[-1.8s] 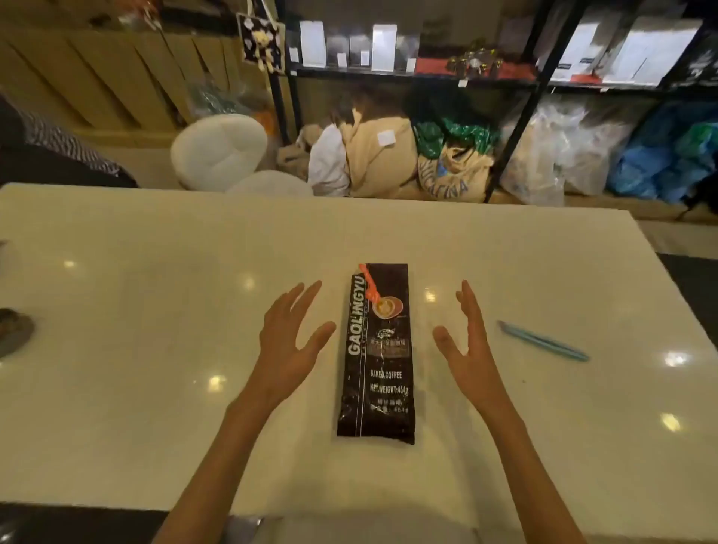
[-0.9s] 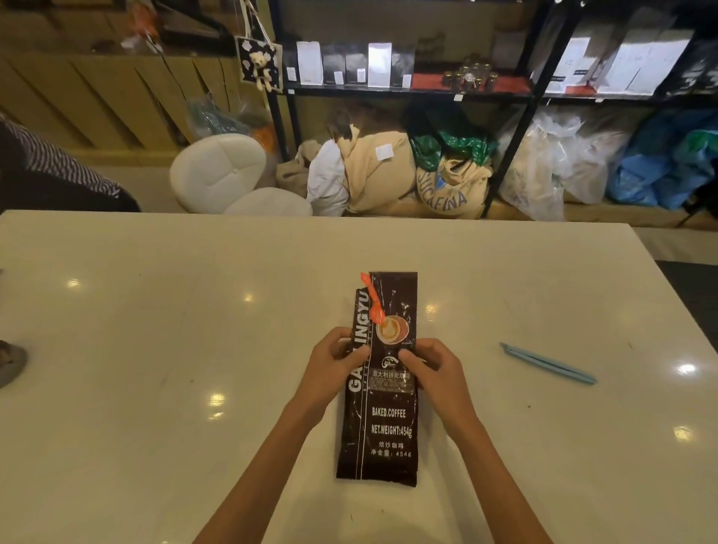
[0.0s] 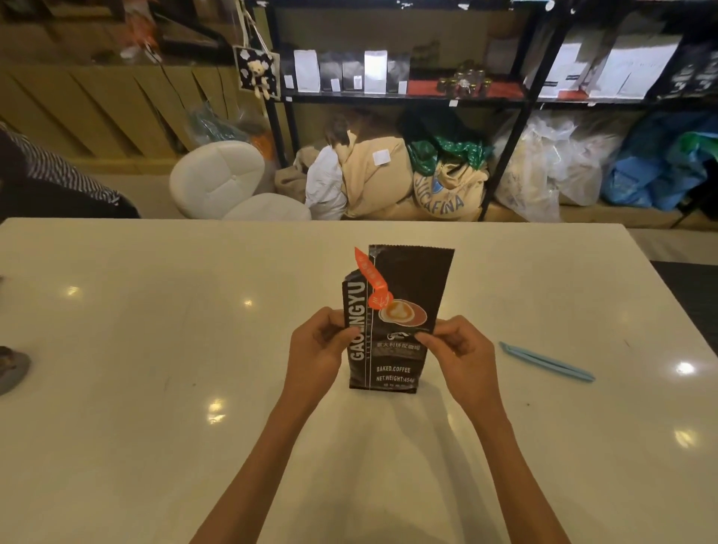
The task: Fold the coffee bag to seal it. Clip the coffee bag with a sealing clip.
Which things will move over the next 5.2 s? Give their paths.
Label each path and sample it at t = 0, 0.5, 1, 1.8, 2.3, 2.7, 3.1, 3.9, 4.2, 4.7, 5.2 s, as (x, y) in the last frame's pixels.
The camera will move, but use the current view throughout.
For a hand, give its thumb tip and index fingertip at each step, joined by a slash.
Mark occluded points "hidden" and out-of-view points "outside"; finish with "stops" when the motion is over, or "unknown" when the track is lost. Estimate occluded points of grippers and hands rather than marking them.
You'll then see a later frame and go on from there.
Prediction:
brown coffee bag: (390, 331) (386, 327) (381, 320) (384, 346) (380, 346) (379, 346) (377, 350) (383, 344) stops
light blue sealing clip: (546, 362) (546, 362) (546, 362) (546, 362) (546, 362) (515, 351) (384, 324) (400, 322) (399, 325) (401, 321) (469, 308)
left hand: (348, 334)/(350, 334) (347, 325)/(350, 324) (354, 294)/(355, 270) (353, 298)/(360, 300) (356, 304)/(360, 307) (355, 310)/(365, 303) (354, 309)/(362, 317) (363, 305)/(369, 316) (359, 300)/(366, 316) (360, 303)/(370, 313) (370, 322)/(368, 294)
right hand: (422, 335)/(428, 336) (416, 326)/(421, 320) (409, 289)/(404, 275) (415, 294)/(402, 303) (489, 337)/(482, 326) (519, 355)/(510, 349) (399, 321)/(388, 319) (391, 340)/(398, 315) (402, 328)/(403, 312) (400, 329)/(399, 315) (505, 327)/(502, 320)

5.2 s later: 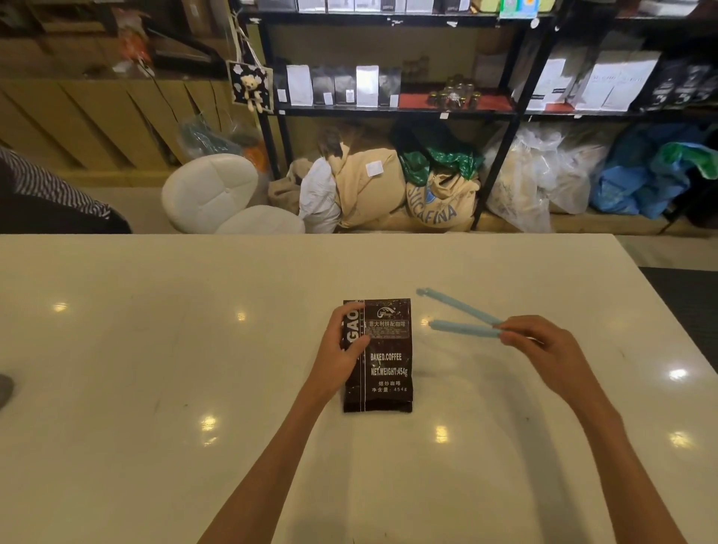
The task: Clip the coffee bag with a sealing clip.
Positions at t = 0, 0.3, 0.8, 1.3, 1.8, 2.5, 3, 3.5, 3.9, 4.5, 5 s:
light blue sealing clip: (466, 320) (419, 314) (384, 316) (380, 315) (376, 308) stops
left hand: (366, 335)/(363, 307) (372, 336)/(349, 303) (370, 330)/(344, 310) (367, 325)/(353, 309) (358, 313)/(363, 311) (352, 309)/(352, 307) (352, 308)/(352, 309) (352, 308)/(353, 309) (350, 306)/(351, 306) (350, 307)/(346, 308) (350, 309)/(345, 310)
right hand: (502, 338)/(498, 331) (456, 322)/(451, 318) (414, 311)/(428, 300) (413, 311)/(423, 306) (412, 313)/(420, 309) (412, 311)/(420, 307) (413, 306)/(415, 302) (397, 306)/(403, 303) stops

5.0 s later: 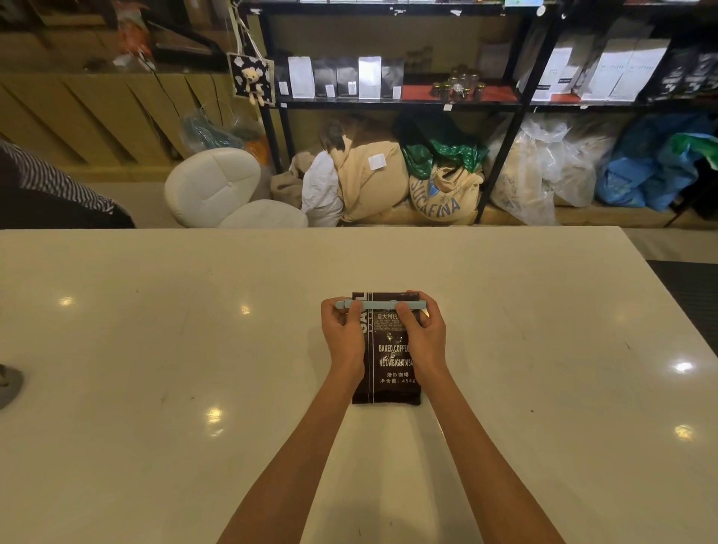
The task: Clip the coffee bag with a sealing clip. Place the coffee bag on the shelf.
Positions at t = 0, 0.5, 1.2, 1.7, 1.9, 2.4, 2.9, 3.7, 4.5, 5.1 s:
brown coffee bag: (386, 349) (378, 338) (447, 319) (688, 378) outside outside outside outside (460, 59) (431, 53)
light blue sealing clip: (380, 305) (369, 296) (447, 263) (699, 312) outside outside outside outside (452, 41) (429, 43)
left hand: (355, 302)/(350, 303) (355, 310)/(358, 312) (420, 299)/(421, 299) (641, 341)/(641, 344) outside outside outside outside/(714, 90) (452, 67)/(448, 60) (421, 60)/(418, 48)
right hand: (400, 302)/(409, 294) (385, 316)/(392, 308) (478, 299)/(465, 302) outside/(682, 362) outside outside outside outside (467, 64)/(465, 62) (431, 58)/(433, 57)

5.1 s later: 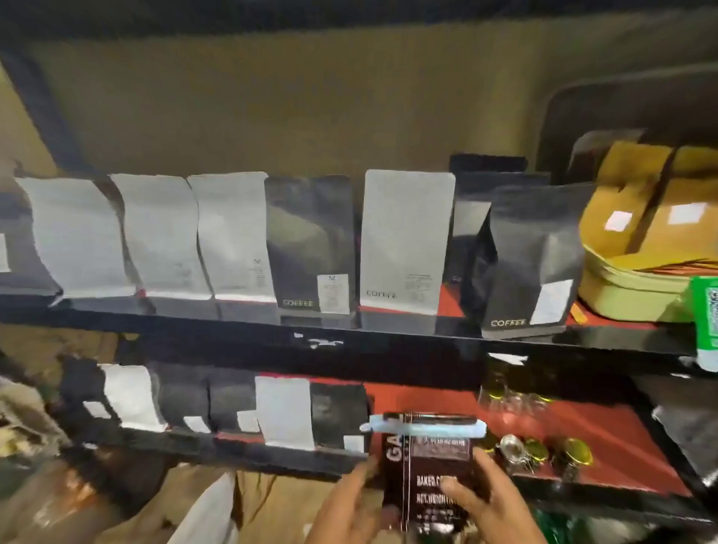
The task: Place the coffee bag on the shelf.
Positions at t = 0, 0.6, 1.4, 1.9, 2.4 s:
brown coffee bag: (429, 480) (408, 425) (401, 429) stops
light blue sealing clip: (424, 427) (410, 395) (405, 400) (402, 402) (399, 403)
left hand: (396, 496)/(385, 446) (366, 394)/(367, 389) (369, 418)/(364, 400) (368, 398)/(363, 397) (367, 397)/(363, 395)
right hand: (431, 503)/(439, 455) (418, 430)/(420, 413) (413, 436)/(416, 421) (421, 435)/(443, 397) (416, 407)/(411, 394)

